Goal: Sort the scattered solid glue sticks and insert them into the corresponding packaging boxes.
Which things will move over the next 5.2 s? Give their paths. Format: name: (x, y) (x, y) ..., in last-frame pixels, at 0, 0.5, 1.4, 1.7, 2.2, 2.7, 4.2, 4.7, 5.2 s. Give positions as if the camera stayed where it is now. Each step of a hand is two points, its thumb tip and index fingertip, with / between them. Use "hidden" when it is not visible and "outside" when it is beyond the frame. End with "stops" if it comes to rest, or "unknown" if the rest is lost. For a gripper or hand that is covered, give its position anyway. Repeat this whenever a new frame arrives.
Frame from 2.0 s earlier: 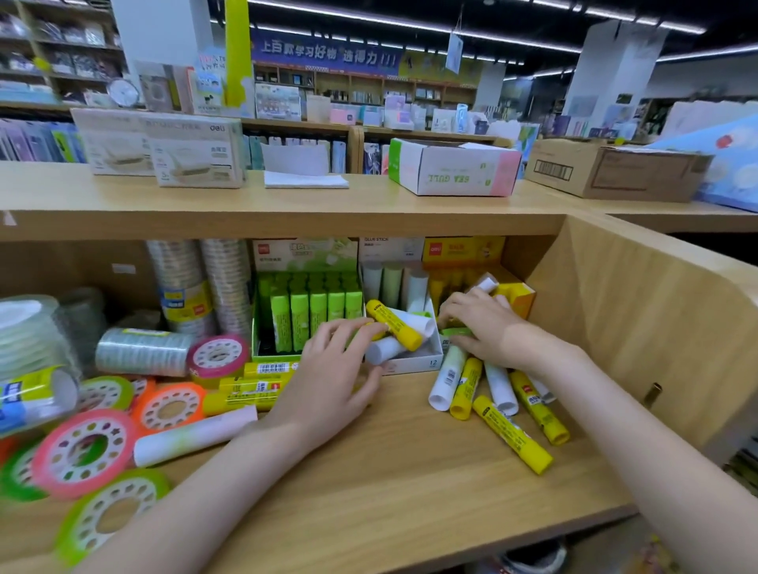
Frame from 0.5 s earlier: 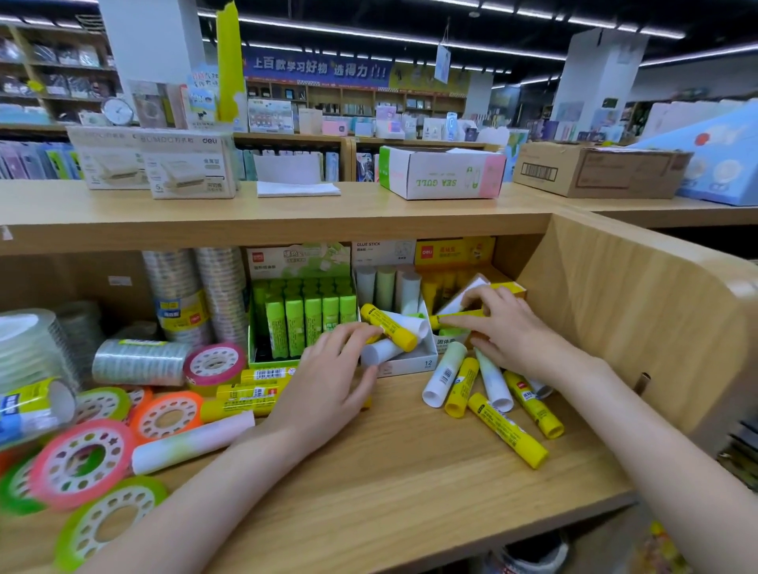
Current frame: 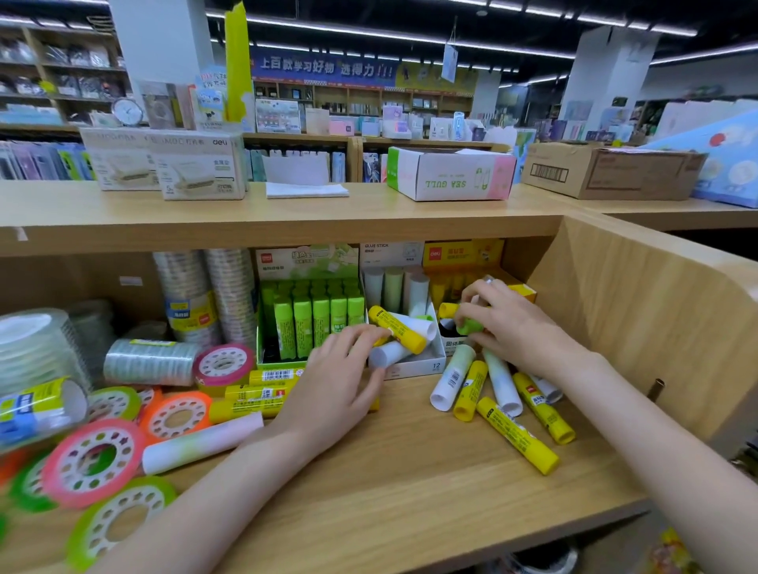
green glue stick: (470, 324) (483, 317) (252, 313) (262, 321) (262, 315) (262, 315) hidden hidden hidden
green glue stick: hidden hidden hidden hidden hidden hidden (286, 326) (260, 328) (263, 332)
left hand: (386, 365)/(393, 332) (385, 362)/(395, 332) (240, 369)/(253, 371) (255, 357)/(268, 328) (248, 358)/(263, 336) (281, 364)/(294, 351) (245, 330)/(253, 322) (259, 313)/(258, 297) (243, 313)/(262, 296)
right hand: (474, 341)/(464, 325) (483, 331)/(478, 319) (259, 309)/(257, 296) (275, 325)/(268, 302) (301, 317)/(275, 275) (417, 313)/(414, 308) (300, 341)/(310, 322) (323, 343)/(313, 333) (352, 320)/(344, 320)

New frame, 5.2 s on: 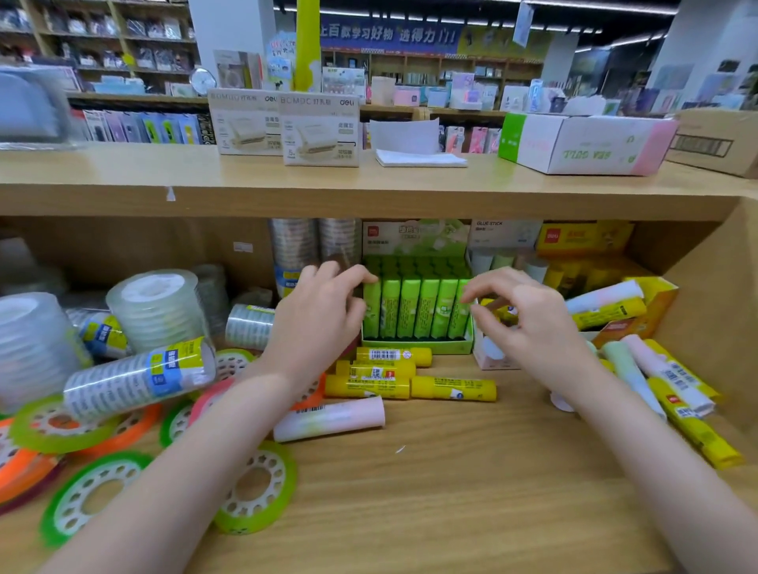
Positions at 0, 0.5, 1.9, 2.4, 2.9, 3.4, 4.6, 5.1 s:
yellow glue stick: (502, 311) (527, 313) (710, 334) (654, 304) (575, 294) (565, 288) hidden hidden
pastel white glue stick: (604, 297) (604, 297) (587, 281) (537, 278) stops
yellow glue stick: (609, 314) (609, 314) (609, 314) (609, 314) (609, 314) (609, 314) (632, 291) (645, 292)
left hand: (356, 287)/(373, 270) (427, 269)/(438, 240) (609, 272)/(607, 267) (519, 290)/(519, 283) (533, 327)/(534, 310) (530, 322)/(533, 317) (524, 321)/(526, 319) (525, 320)/(526, 320)
right hand: (470, 303)/(462, 303) (540, 310)/(527, 295) (696, 326)/(693, 312) (671, 295)/(692, 272) (579, 287)/(578, 278) (611, 302)/(571, 260) (627, 282)/(639, 268) (630, 307)/(653, 285)

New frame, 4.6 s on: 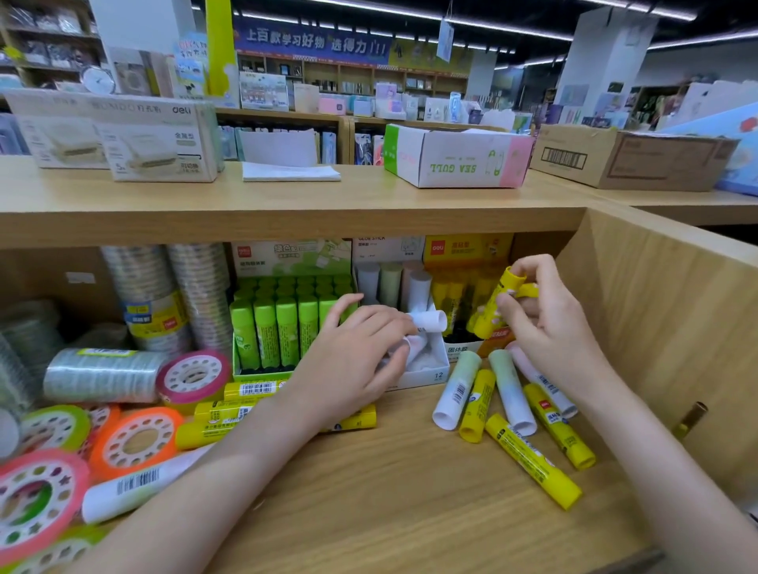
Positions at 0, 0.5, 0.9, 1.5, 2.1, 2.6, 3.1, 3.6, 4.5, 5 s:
yellow glue stick: (496, 303) (509, 303) (478, 303) (477, 308) (493, 311) hidden hidden hidden hidden hidden
yellow glue stick: (477, 405) (477, 405) (477, 405) (477, 405) (476, 409) (500, 311) (460, 303) (445, 308) stops
yellow glue stick: (533, 460) (533, 460) (533, 460) (533, 460) (533, 460) (533, 460) (533, 460) (533, 460) (486, 412) (523, 343)
right hand: (495, 293)/(503, 280) (502, 317)/(518, 295) (474, 293)/(486, 270) (498, 292)/(477, 275) (462, 424)/(462, 372) (471, 347)/(493, 300) (448, 323)/(453, 292) (496, 328)/(454, 290) (487, 429)/(497, 385) (504, 353)/(508, 330)

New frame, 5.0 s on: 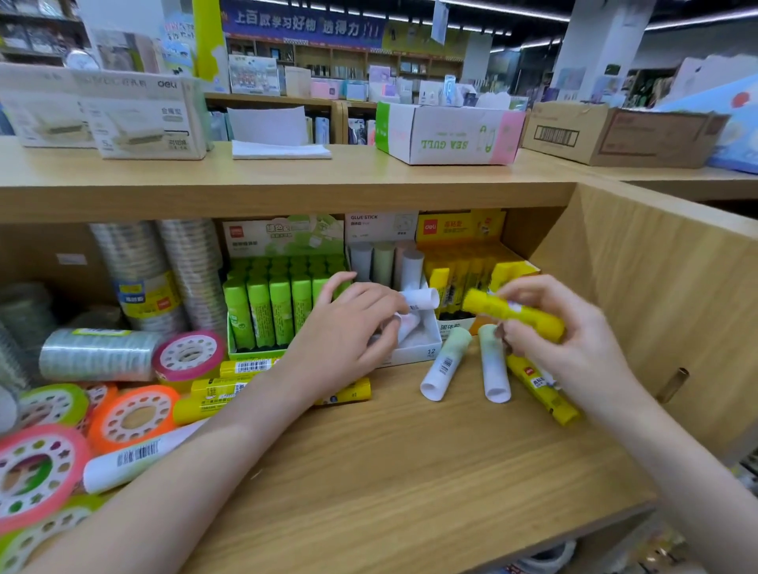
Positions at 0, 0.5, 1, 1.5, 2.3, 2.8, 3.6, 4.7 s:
yellow glue stick: (513, 315) (457, 290) (451, 291) stops
yellow glue stick: (544, 389) (544, 389) (544, 389) (521, 382) (482, 268) (466, 289) stops
yellow glue stick: hidden hidden hidden (531, 334) hidden hidden hidden (537, 281)
right hand: (495, 325)/(499, 302) (457, 288)/(469, 262) (507, 301)/(472, 246) (518, 380)/(494, 332) (484, 271)/(500, 239) (510, 292)/(484, 264) (516, 289)/(479, 254) (523, 272)/(537, 237)

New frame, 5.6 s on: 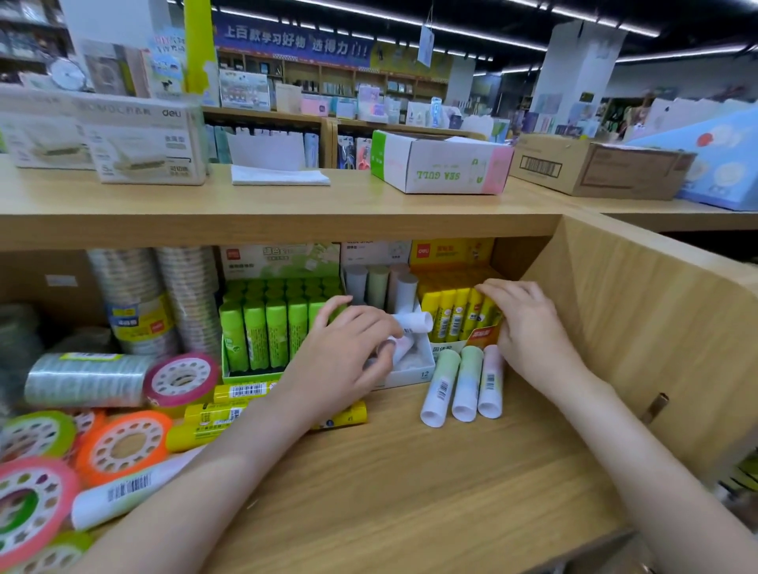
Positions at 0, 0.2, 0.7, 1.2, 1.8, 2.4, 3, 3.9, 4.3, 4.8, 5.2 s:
yellow glue stick: (339, 417) (339, 417) (355, 428) (444, 397) (483, 299) (519, 298) (494, 309) (494, 313) hidden hidden hidden
yellow glue stick: (217, 413) (217, 413) (217, 413) (217, 413) (217, 413) (217, 413) (217, 413) (437, 397) (506, 327) (453, 351) (448, 355)
yellow glue stick: (246, 392) (246, 392) (267, 390) (248, 393) stops
left hand: (389, 339)/(394, 343) (392, 323)/(400, 321) (263, 393)/(272, 379) (315, 425)/(340, 405) (375, 388)/(393, 358) (378, 384)/(394, 359) (380, 384)/(393, 364) (342, 363)/(362, 337) (361, 383)/(385, 352) stops
right hand: (511, 319)/(481, 284) (506, 328)/(481, 290) (362, 453)/(365, 421) (445, 398)/(449, 375) (481, 296)/(485, 269) (502, 312)/(536, 270) (504, 314)/(503, 295) (449, 375)/(444, 356) (528, 305)/(529, 283) (465, 335)/(465, 302) (442, 371)/(450, 322)

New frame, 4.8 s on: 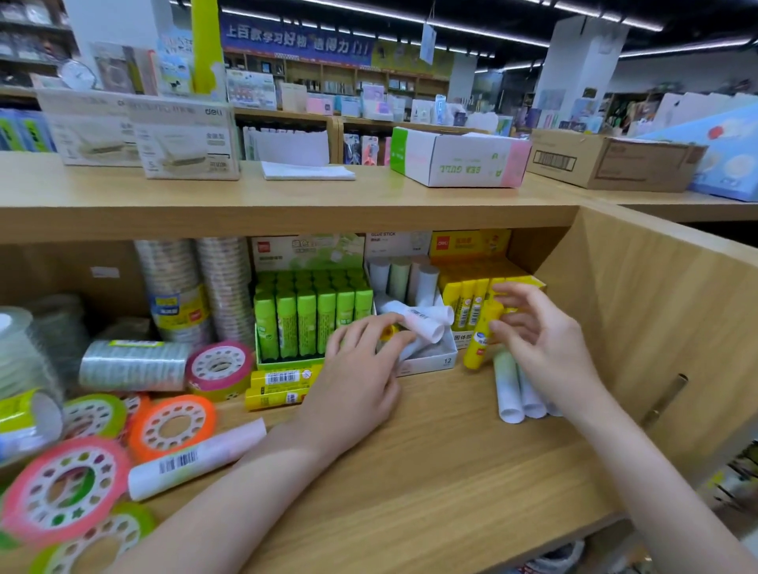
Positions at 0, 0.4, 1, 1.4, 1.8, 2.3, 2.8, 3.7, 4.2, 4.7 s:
yellow glue stick: (483, 334) (474, 340) (526, 288) (513, 297) (509, 300) (509, 300) (509, 300) hidden hidden hidden
yellow glue stick: (278, 396) (278, 396) (278, 396) (278, 396) (278, 396) (321, 404) (410, 423) (557, 316) (514, 285) (515, 293)
yellow glue stick: (284, 378) (284, 378) (284, 378) (284, 378) (284, 378) (307, 385) (373, 398) (425, 317) (438, 310) (457, 299)
left hand: (390, 369)/(411, 338) (390, 369)/(410, 339) (392, 370)/(410, 339) (392, 371)/(409, 340) (374, 343)/(390, 311) (291, 406)/(300, 399) (371, 400)/(386, 370) (445, 314)/(446, 289) (442, 318)/(445, 294) (465, 305)/(461, 266)
right hand: (488, 323)/(489, 290) (464, 357)/(471, 311) (525, 281)/(541, 253) (520, 292)/(504, 287) (531, 317)/(503, 271) (334, 416)/(318, 390) (425, 431)/(400, 388) (545, 323)/(532, 280) (495, 291)/(513, 270) (519, 311)/(488, 280)

